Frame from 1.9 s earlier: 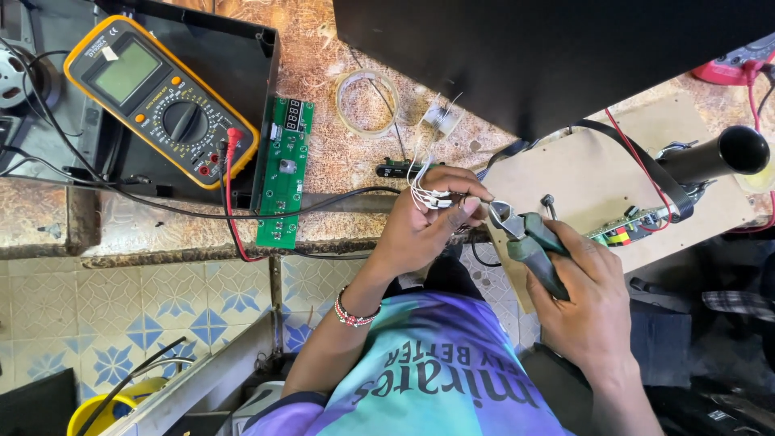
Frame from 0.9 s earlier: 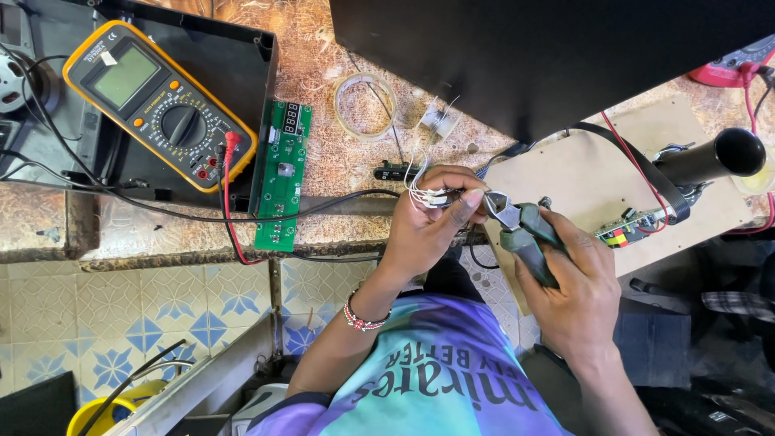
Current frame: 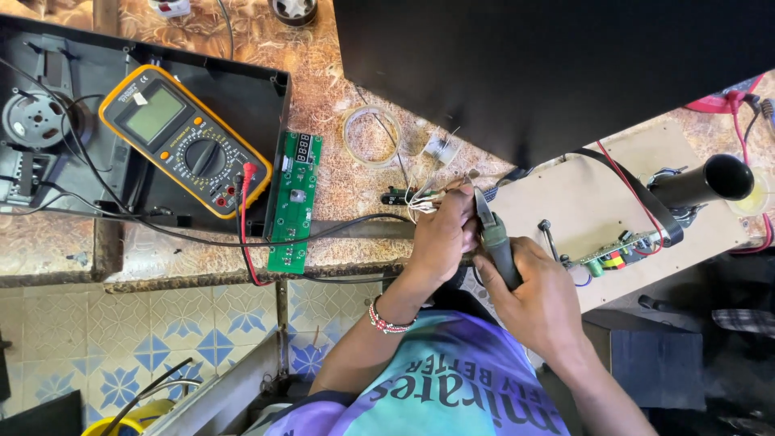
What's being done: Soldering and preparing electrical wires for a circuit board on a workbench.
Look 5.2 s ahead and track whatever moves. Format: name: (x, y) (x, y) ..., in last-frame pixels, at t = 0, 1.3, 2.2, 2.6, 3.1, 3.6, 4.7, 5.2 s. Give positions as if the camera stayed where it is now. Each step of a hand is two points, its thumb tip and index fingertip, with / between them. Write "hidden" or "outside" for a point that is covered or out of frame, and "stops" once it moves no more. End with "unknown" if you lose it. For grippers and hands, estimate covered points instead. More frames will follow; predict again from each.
green-handled wire cutters: (495, 239) (565, 232) (568, 243) (586, 246) (580, 245) (563, 194) (518, 198) (532, 188)
bundle of white and black wires: (423, 202) (443, 214) (445, 226) (452, 229) (452, 231) (457, 234) (456, 232) (454, 224)
left hand: (470, 191)/(464, 218) (489, 200)/(497, 202) (498, 203)/(503, 218) (497, 198)/(508, 213) (505, 203)/(509, 220) (518, 212)/(522, 221) (506, 224)/(507, 212) (478, 221)/(505, 213)
right hand: (476, 260)/(503, 269) (555, 256)/(580, 253) (556, 266)/(579, 263) (561, 264)/(582, 259) (558, 263)/(582, 265) (532, 222)/(540, 199) (506, 224)/(522, 232) (510, 218)/(513, 206)

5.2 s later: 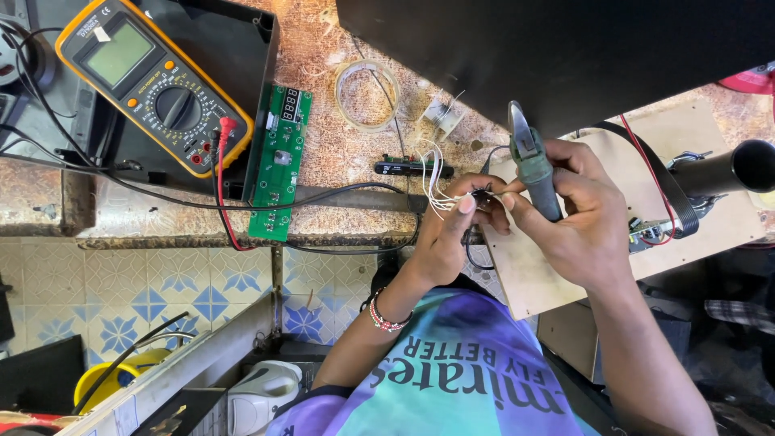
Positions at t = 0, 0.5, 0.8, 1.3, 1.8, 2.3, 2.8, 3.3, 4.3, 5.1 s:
green-handled wire cutters: (534, 166) (533, 167) (532, 169) (544, 188) (556, 176) (618, 227) (575, 160) (524, 156) hidden (550, 175)
bundle of white and black wires: (443, 200) (449, 206) (451, 205) (451, 205) (438, 205) (426, 209) (424, 207) (419, 210) (421, 228) (421, 228)
white solder spool: (441, 116) (441, 116) (441, 116) (441, 116) (441, 116) (441, 116) (441, 116) (441, 116) (402, 79) (81, 199)
left hand: (468, 199)/(502, 192) (497, 206)/(500, 205) (497, 206)/(504, 208) (497, 198)/(502, 198) (482, 199)/(494, 194) (462, 211)/(473, 189) (462, 213)/(464, 177) (454, 216)/(455, 184) (320, 198)/(350, 147) (97, 212)/(69, 176)
right hand: (506, 198)/(511, 185) (507, 199)/(512, 187) (508, 199)/(511, 183) (514, 222)/(519, 206) (538, 212)/(535, 197) (617, 284)/(663, 245) (589, 212)/(606, 185) (498, 169)/(515, 145) (408, 114)/(419, 107) (435, 275)/(430, 252)

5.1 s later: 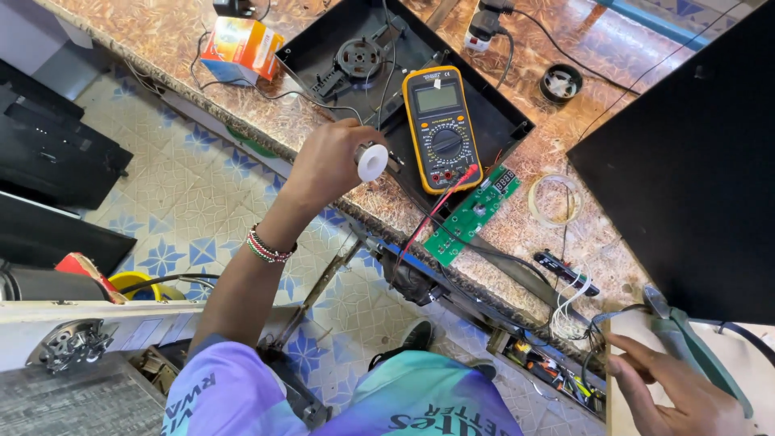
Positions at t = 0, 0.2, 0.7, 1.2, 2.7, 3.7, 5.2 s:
white solder spool: (369, 161) (338, 118) hidden hidden (570, 432) (557, 359) (553, 356)
left hand: (370, 173)/(382, 146) (370, 120)/(368, 110) outside unknown
right hand: (609, 356)/(605, 337) (600, 363)/(594, 343) (612, 404)/(612, 383) outside/(656, 409) outside outside outside

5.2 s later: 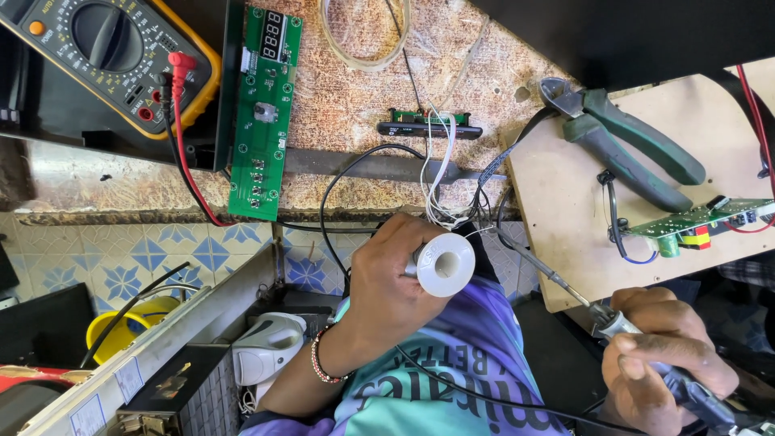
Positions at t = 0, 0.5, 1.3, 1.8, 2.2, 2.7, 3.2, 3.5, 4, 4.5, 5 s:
soldering iron: (612, 323) (608, 321) (607, 320) (636, 313) (629, 291) (631, 286) (628, 282) (629, 279) (626, 278) (634, 280) (624, 280)
right hand: (625, 355)/(620, 344) (624, 354)/(622, 342) (623, 353)/(622, 344) (667, 353)/(662, 327) (689, 305)/(648, 307) (694, 298)/(649, 300) (696, 291)/(644, 286) (702, 287)/(643, 281) (697, 284)/(634, 299) (704, 286)/(651, 288) (694, 282)/(641, 289)

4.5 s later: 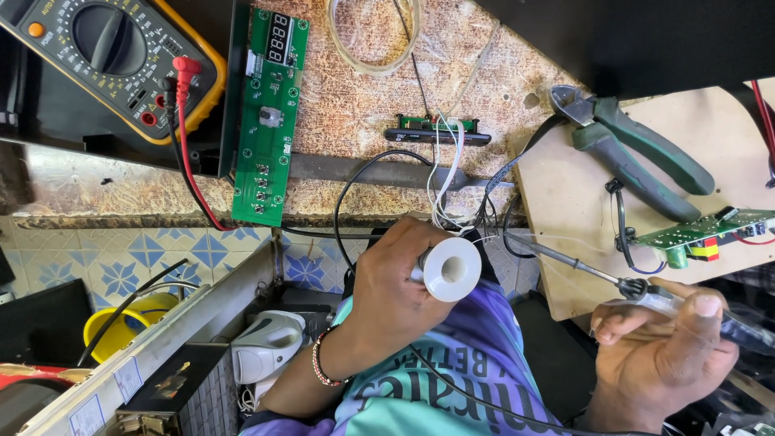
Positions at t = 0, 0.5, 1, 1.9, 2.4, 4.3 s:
white solder spool: (449, 269) (445, 272) (445, 272) (450, 267) (450, 269) (432, 278)
soldering iron: (637, 291) (627, 291) (625, 291) (629, 287) (632, 289) (659, 365)
left hand: (459, 269)/(450, 252) (461, 270)/(446, 257) (459, 270)/(447, 258) (460, 267)/(451, 250) (465, 267)/(452, 252) (447, 281)/(440, 263)
right hand: (709, 299)/(655, 299) (699, 296)/(645, 300) (699, 296)/(640, 317) (701, 295)/(631, 321) (706, 297)/(643, 300) (723, 405)/(685, 384)

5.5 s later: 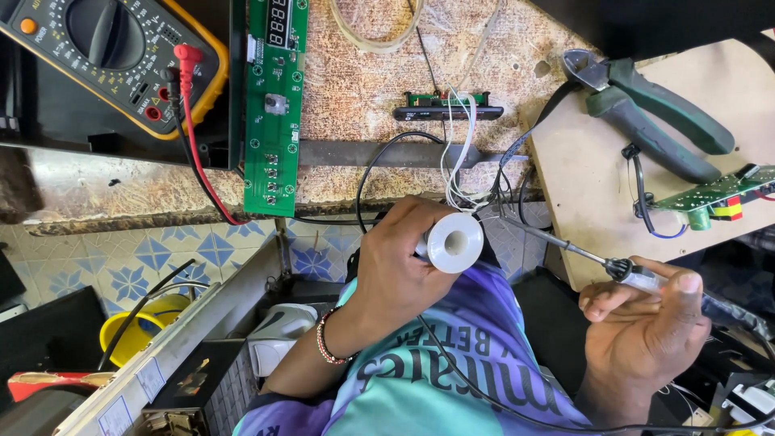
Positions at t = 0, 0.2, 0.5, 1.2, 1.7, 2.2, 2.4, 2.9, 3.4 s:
white solder spool: (452, 242) (452, 244) (454, 243) (454, 243) (457, 245) (459, 245) (460, 245) (458, 246) (472, 241)
left hand: (460, 246)/(459, 221) (459, 246)/(459, 221) (459, 248)/(460, 223) (459, 250)/(461, 223) (461, 250)/(463, 224) (462, 248)/(465, 221) (464, 250)/(466, 223) (466, 250)/(466, 223) (479, 246)/(476, 217)
right hand: (693, 279)/(639, 269) (697, 283)/(643, 272) (692, 281)/(639, 270) (702, 287)/(646, 274) (707, 286)/(646, 272) (696, 277)/(646, 277) (701, 279)/(642, 269) (710, 282)/(648, 272) (707, 278)/(655, 276)

